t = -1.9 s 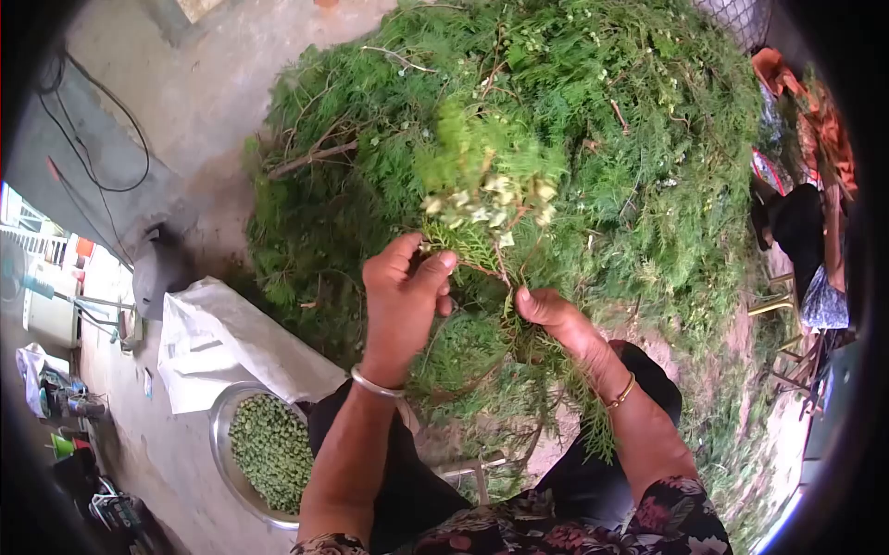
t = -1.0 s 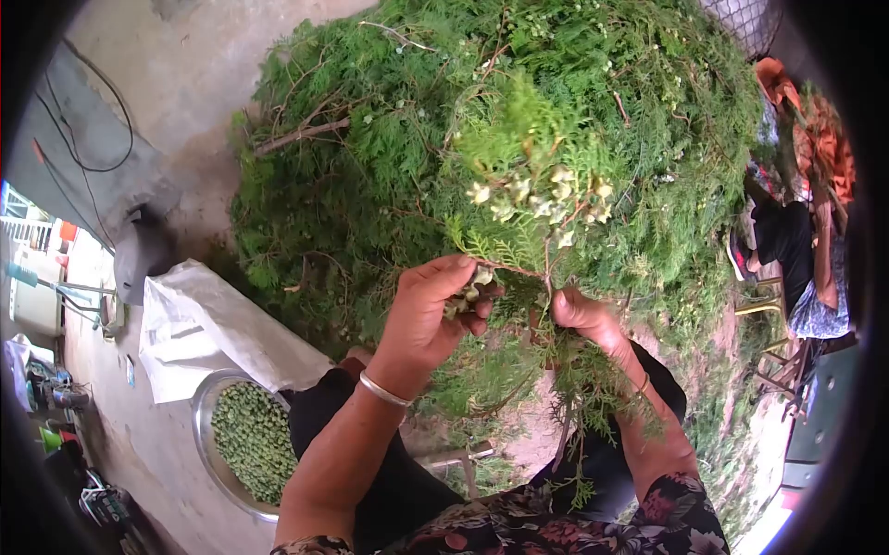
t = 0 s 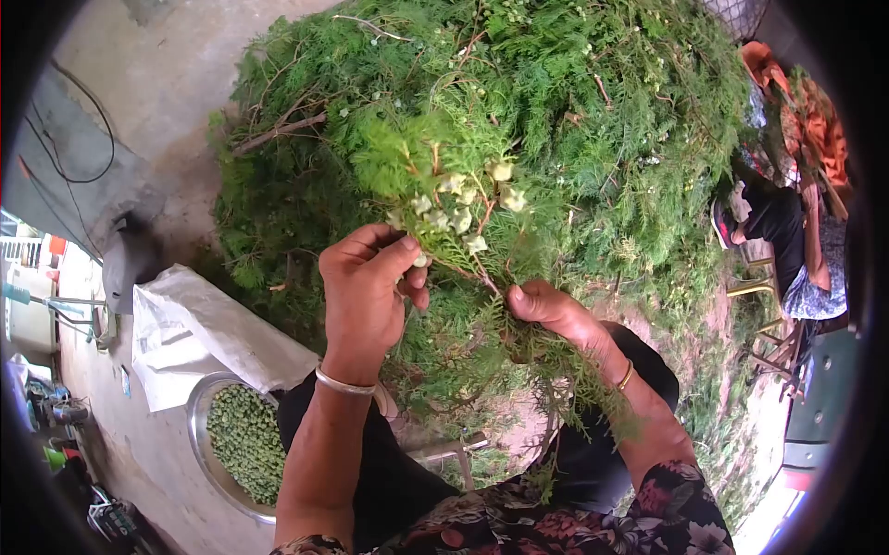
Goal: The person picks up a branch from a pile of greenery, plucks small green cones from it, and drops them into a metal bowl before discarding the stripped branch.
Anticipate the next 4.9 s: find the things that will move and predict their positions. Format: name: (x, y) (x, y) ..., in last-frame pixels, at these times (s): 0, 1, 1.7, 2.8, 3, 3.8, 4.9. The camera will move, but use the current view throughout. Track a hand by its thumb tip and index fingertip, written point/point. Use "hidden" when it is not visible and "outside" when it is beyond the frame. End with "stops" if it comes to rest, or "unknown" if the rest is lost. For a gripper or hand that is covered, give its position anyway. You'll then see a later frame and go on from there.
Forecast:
cypress branch with pale cones: (483, 271) (501, 261) (523, 238) (461, 237) (454, 254) (439, 267) (457, 263)
left hand: (417, 244)/(419, 245) (509, 302)/(510, 290) (428, 256)/(439, 250) (466, 230)/(412, 177) (446, 226)/(411, 183) (423, 230)/(402, 215) (430, 249)/(414, 241)
right hand: (508, 288)/(527, 321) (511, 270)/(490, 292) (535, 240)/(518, 282) (484, 264)/(484, 281) (476, 274)/(482, 300) (470, 284)/(476, 307) (485, 281)/(504, 317)

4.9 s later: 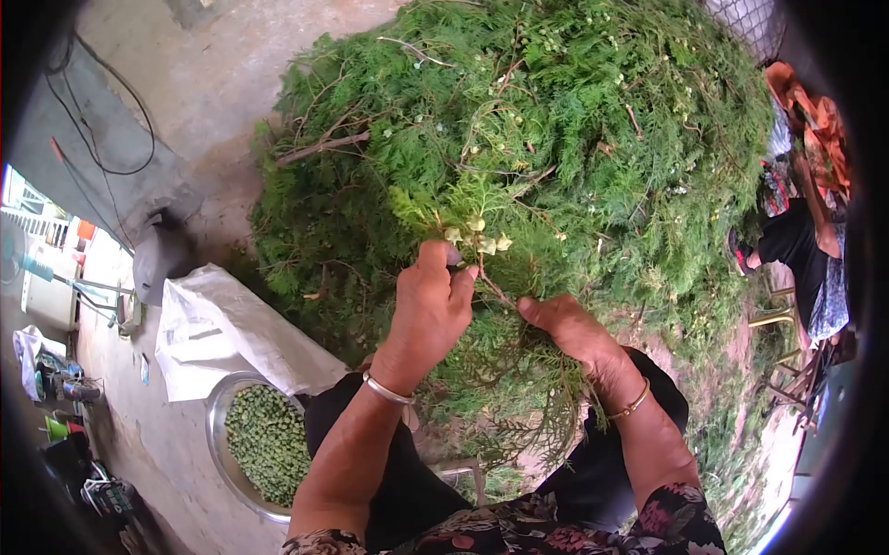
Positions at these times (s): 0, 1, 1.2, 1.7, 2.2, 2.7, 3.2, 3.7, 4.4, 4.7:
cypress branch with pale cones: (492, 284) (514, 271) (504, 273) (489, 284) (552, 265) (564, 257) (544, 254) (566, 296) (612, 279) (619, 299)
handful of small green cones: hidden (420, 271) (437, 284) (347, 291) (283, 294) hidden hidden hidden hidden hidden
left hand: (469, 270)/(455, 262) (409, 227)/(432, 233) (447, 242)/(444, 236) (421, 236)/(417, 232) (260, 268)/(276, 267) (237, 412)/(219, 395) (529, 273)/(492, 247) (474, 308)/(469, 294) (349, 391)/(328, 360) (584, 320)/(577, 293)
right hand: (517, 302)/(531, 338) (533, 289)/(527, 318) (522, 295)/(523, 330) (519, 304)/(531, 346) (570, 282)/(597, 321) (581, 276)/(599, 321) (576, 282)/(591, 304) (592, 310)/(613, 329) (637, 297)/(628, 336) (623, 303)/(634, 338)

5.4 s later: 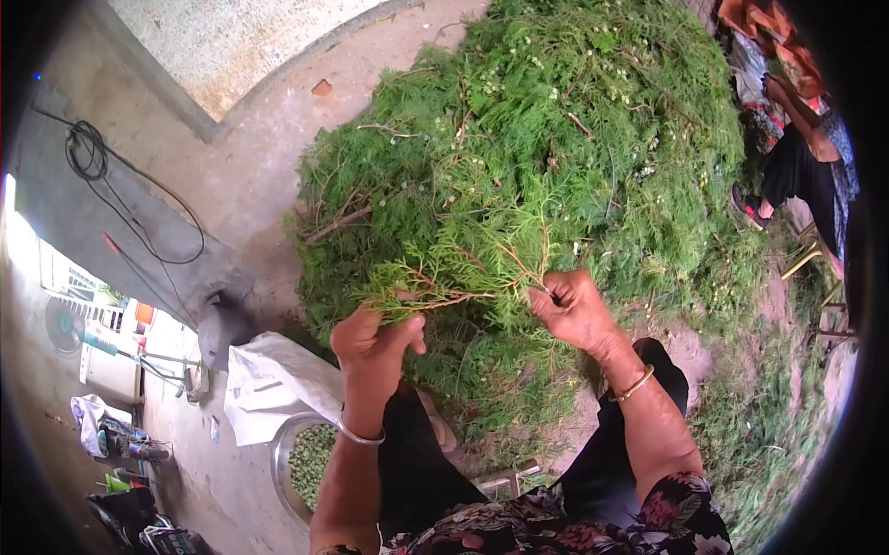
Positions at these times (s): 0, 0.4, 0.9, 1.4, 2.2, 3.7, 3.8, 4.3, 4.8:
cypress branch with pale cones: (493, 289) (494, 291) (499, 297) (587, 266) (556, 281) hidden hidden hidden hidden
thin twig with sparse leaves: hidden hidden hidden hidden hidden hidden hidden (571, 334) (582, 311)
left hand: (410, 316)/(411, 300) (292, 315)/(305, 311) (419, 322)/(408, 317) (271, 379)/(271, 376) (522, 391)/(522, 383) (500, 420)/(492, 427) (508, 412)/(496, 417) (573, 363)/(564, 345) (569, 331)/(576, 330)
right hand: (525, 293)/(561, 308) (534, 295)/(570, 310) (521, 304)/(558, 318) (612, 233)/(598, 243) (583, 254)/(549, 270) (728, 374)/(722, 368) (669, 304)/(663, 300) (582, 278)/(575, 288) (527, 347)/(536, 342)

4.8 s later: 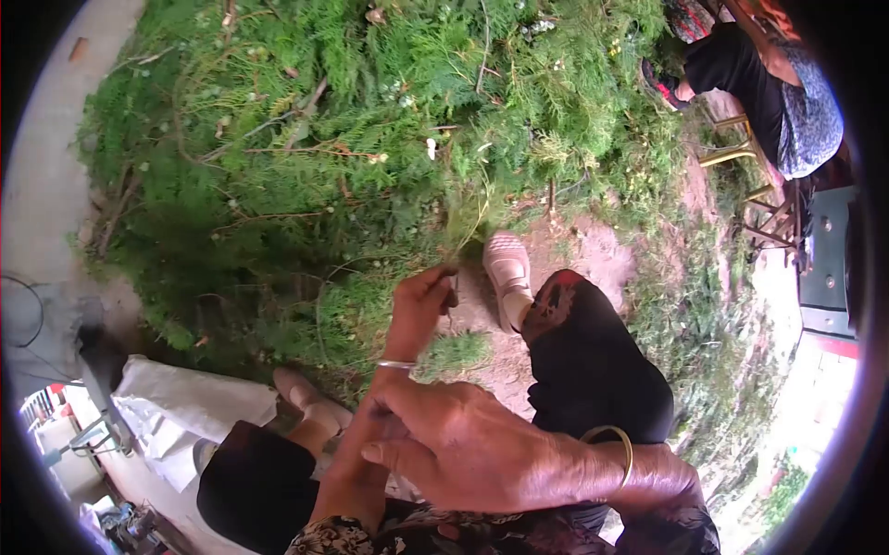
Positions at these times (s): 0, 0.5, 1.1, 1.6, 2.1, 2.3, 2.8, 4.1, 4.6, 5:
thin twig with sparse leaves: (461, 247) (336, 235) hidden hidden hidden hidden hidden hidden hidden hidden
bushy green cypress branch: hidden hidden hidden hidden hidden hidden (276, 301) (254, 398) (282, 442) (315, 418)
left hand: (447, 282)/(456, 276) (333, 275)/(342, 273) (360, 299)/(334, 273) (368, 304)/(362, 295) (225, 301)/(226, 300) (429, 260)/(400, 256) (295, 314)/(291, 320) (253, 424)/(269, 432) (207, 414)/(222, 431) (243, 408)/(315, 400)
right hand: (377, 446)/(392, 416) (441, 438)/(433, 422) (425, 448)/(413, 432) (421, 434)/(405, 412) (433, 445)/(416, 433) (421, 488)/(411, 473) (434, 405)/(418, 384) (391, 358)/(392, 307) (220, 426)/(241, 336) (224, 367)/(279, 350)

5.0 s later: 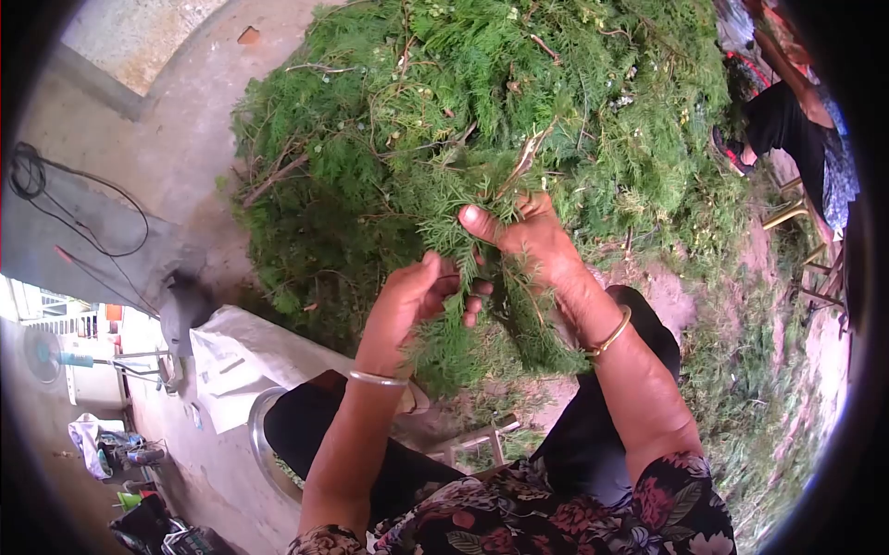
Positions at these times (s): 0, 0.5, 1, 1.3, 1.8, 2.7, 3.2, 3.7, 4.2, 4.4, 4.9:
bushy green cypress branch: (479, 264) (489, 269) (490, 267) (493, 260) (496, 275) (389, 224) hidden hidden hidden hidden hidden
forked wispy cypress sprig: hidden hidden hidden hidden hidden hidden hidden (383, 120) (433, 190) (464, 250) (428, 224)
left hand: (439, 253)/(473, 270) (449, 287)/(452, 280) (430, 326)/(438, 311) (393, 329)/(401, 318) (220, 390)/(229, 397) (381, 269)/(375, 259) (754, 397)/(792, 315) (383, 131)/(377, 137) (423, 230)/(427, 240) (462, 284)/(456, 278) (410, 271)/(415, 275)
right hand: (462, 207)/(476, 221) (475, 198)/(490, 224) (526, 184)/(529, 206) (547, 174)/(548, 195) (529, 161)/(527, 187) (476, 248)/(497, 247) (501, 325)/(494, 307) (500, 321)/(496, 310) (463, 210)/(484, 219) (487, 181)/(480, 200) (509, 173)/(491, 195)

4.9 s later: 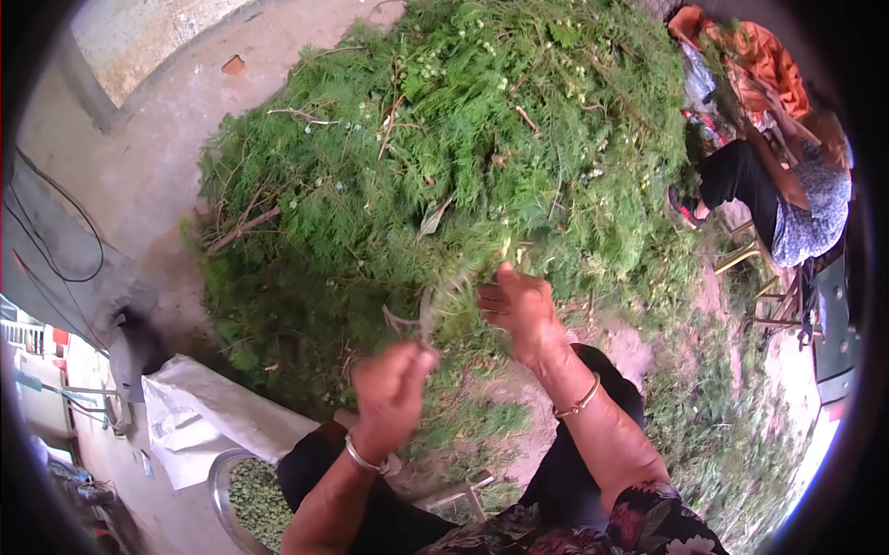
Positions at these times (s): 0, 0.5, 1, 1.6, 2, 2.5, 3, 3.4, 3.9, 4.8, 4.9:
forked wispy cypress sprig: (442, 308) (442, 256) (539, 347) (425, 344) (428, 305) (461, 327) (487, 341) (507, 353) (498, 348) (476, 350) (449, 336)
left hand: (426, 355)/(429, 358) (424, 314)/(435, 316) (527, 427)/(528, 413) (392, 307)/(406, 312) (414, 307)/(425, 315) (439, 353)/(431, 371) (458, 369)/(453, 363) (489, 319)/(468, 347) (470, 357)/(455, 357) (456, 391)/(458, 380) (412, 373)/(414, 364)
right hand: (513, 258)/(488, 274) (548, 259)/(536, 297) (511, 297)/(486, 281) (445, 381)/(428, 335) (500, 280)/(501, 300) (509, 279)/(503, 254) (494, 291)/(482, 280) (470, 314)/(476, 304) (503, 261)/(507, 265) (501, 359)/(502, 333) (495, 325)/(489, 300)

